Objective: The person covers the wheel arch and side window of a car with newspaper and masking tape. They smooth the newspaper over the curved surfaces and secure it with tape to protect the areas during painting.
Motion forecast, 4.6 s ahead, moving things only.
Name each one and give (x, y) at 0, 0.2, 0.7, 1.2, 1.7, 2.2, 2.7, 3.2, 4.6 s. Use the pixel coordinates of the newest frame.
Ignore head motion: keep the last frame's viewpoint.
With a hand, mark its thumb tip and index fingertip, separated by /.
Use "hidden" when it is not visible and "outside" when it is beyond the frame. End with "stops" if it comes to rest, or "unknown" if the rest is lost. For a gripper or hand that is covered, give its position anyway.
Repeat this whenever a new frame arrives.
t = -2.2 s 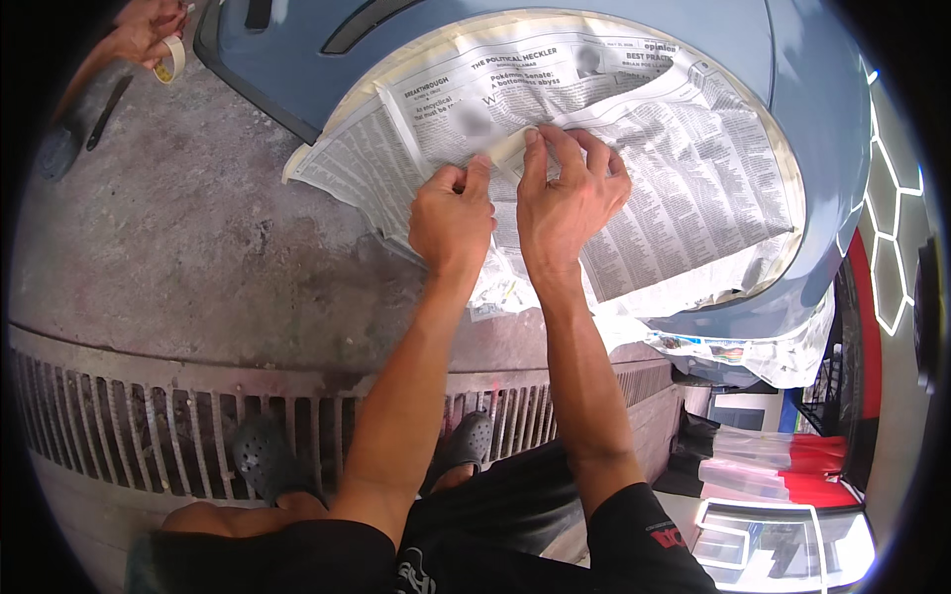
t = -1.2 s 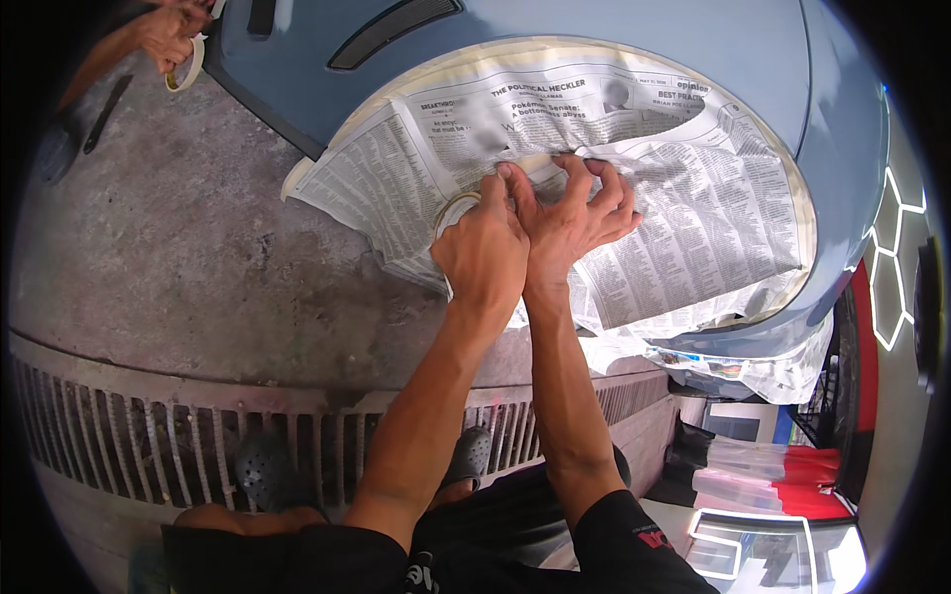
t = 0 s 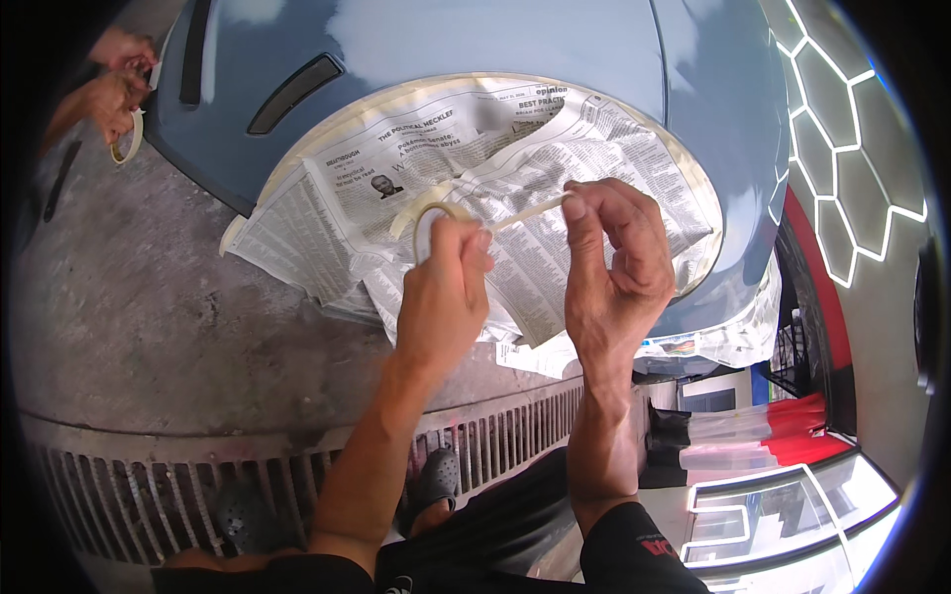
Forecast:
masking tape roll: (443, 235) (433, 273) (395, 179) (407, 152) (390, 154) (428, 286) (462, 265) (426, 277) (539, 244)
strip of masking tape: (528, 212) (563, 171) (522, 137) (523, 121) (528, 119) (515, 126) stops
newspaper sheet with dense text columns: (550, 223) (550, 223) (550, 223) (550, 223) (550, 223) (550, 223) (604, 223) (568, 217) (567, 237)
left hand: (492, 258)/(479, 210) (493, 291)/(469, 247) (508, 153)/(493, 159) (514, 139)/(493, 148) (506, 141)/(477, 151) (514, 291)/(506, 270) (509, 264)/(523, 253) (458, 269)/(483, 247) (536, 273)/(556, 262)
right hand: (566, 204)/(576, 193) (574, 162)/(591, 153) (546, 131)/(560, 122) (530, 122)/(558, 101) (547, 103)/(572, 127) (559, 310)/(591, 327) (543, 258)/(548, 264) (547, 258)/(541, 262) (529, 274)/(527, 270)

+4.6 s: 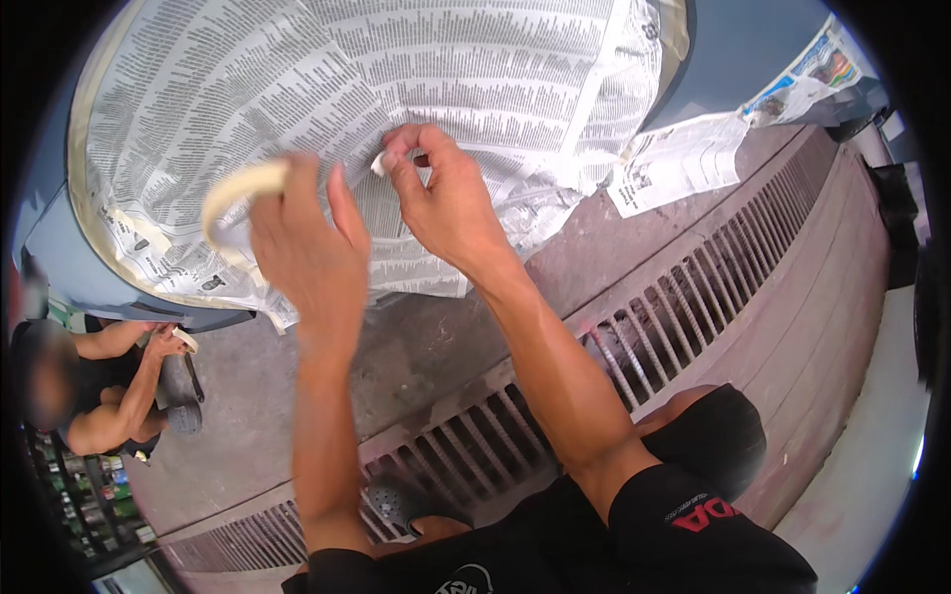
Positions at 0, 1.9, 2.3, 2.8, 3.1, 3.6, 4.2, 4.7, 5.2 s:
masking tape roll: (245, 212) (153, 48) (512, 31) outside hidden hidden hidden hidden hidden
strip of masking tape: hidden hidden (750, 35) outside outside outside outside outside outside
newspaper sheet with dense text columns: (371, 82) outside stops
right hand: (390, 160)/(394, 155) outside (740, 27)/(732, 14) outside outside outside outside outside outside

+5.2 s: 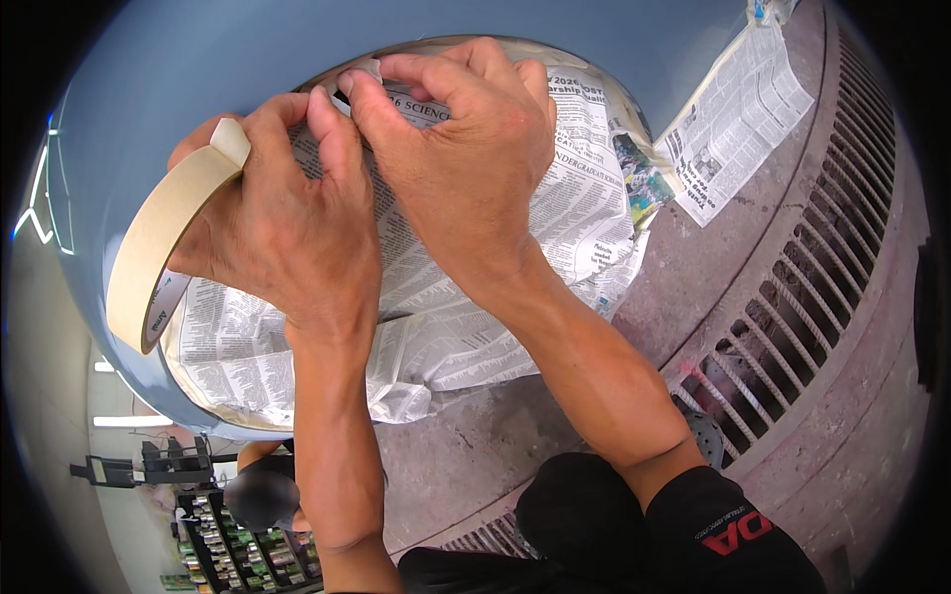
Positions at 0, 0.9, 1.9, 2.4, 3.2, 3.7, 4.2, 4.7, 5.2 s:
masking tape roll: (168, 242) (248, 334) (395, 355) (396, 287) (402, 339) (358, 352) (393, 377) (489, 506) (197, 320)
strip of masking tape: (349, 74) (415, 131) (450, 159) (404, 141) stops
strip of masking tape: hidden hidden hidden hidden hidden (439, 285) (443, 307) (480, 255) (380, 179)
left hand: (323, 100)/(298, 114) (344, 313)/(246, 258) (489, 338)/(439, 285) (485, 231)/(442, 164) (434, 376)/(322, 276) (420, 364)/(406, 339) (429, 385)/(425, 373) (491, 472)/(479, 453) (348, 221)/(327, 236)
right hand: (363, 89)/(384, 74) (419, 153)/(421, 118) (464, 144)/(445, 119) (417, 138)/(387, 115) (440, 373)/(405, 324) (435, 195)/(437, 173) (452, 241)/(454, 224) (511, 206)/(529, 174) (405, 149)/(432, 110)

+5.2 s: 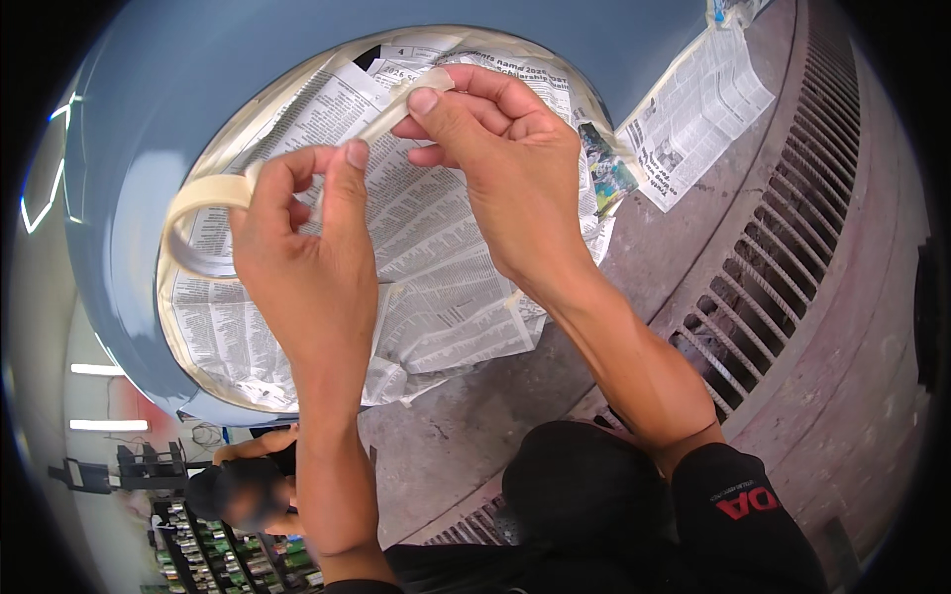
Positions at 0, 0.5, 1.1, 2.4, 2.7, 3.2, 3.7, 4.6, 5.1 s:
masking tape roll: (212, 226) (241, 178) (249, 159) (202, 183) (179, 198) (395, 248) (343, 273) (274, 185) (277, 187)
strip of masking tape: (392, 114) (365, 58) (366, 52) (342, 65) stops
strip of masking tape: hidden hidden hidden hidden hidden hidden (432, 85) (384, 60) (377, 61)
left hand: (360, 150)/(337, 167) (350, 84)/(321, 89) (352, 69)/(319, 80) (322, 89)/(284, 115) (301, 93)/(264, 128) (409, 297)/(345, 167) (401, 283)/(389, 245) (350, 144)/(366, 83) (351, 148)/(362, 88)
right hand: (413, 95)/(430, 78) (393, 50)/(406, 56) (391, 50)/(412, 56) (372, 67)/(392, 63) (384, 69)/(400, 66) (420, 253)/(398, 210) (434, 103)/(440, 96) (376, 74)/(395, 55) (386, 68)/(400, 56)

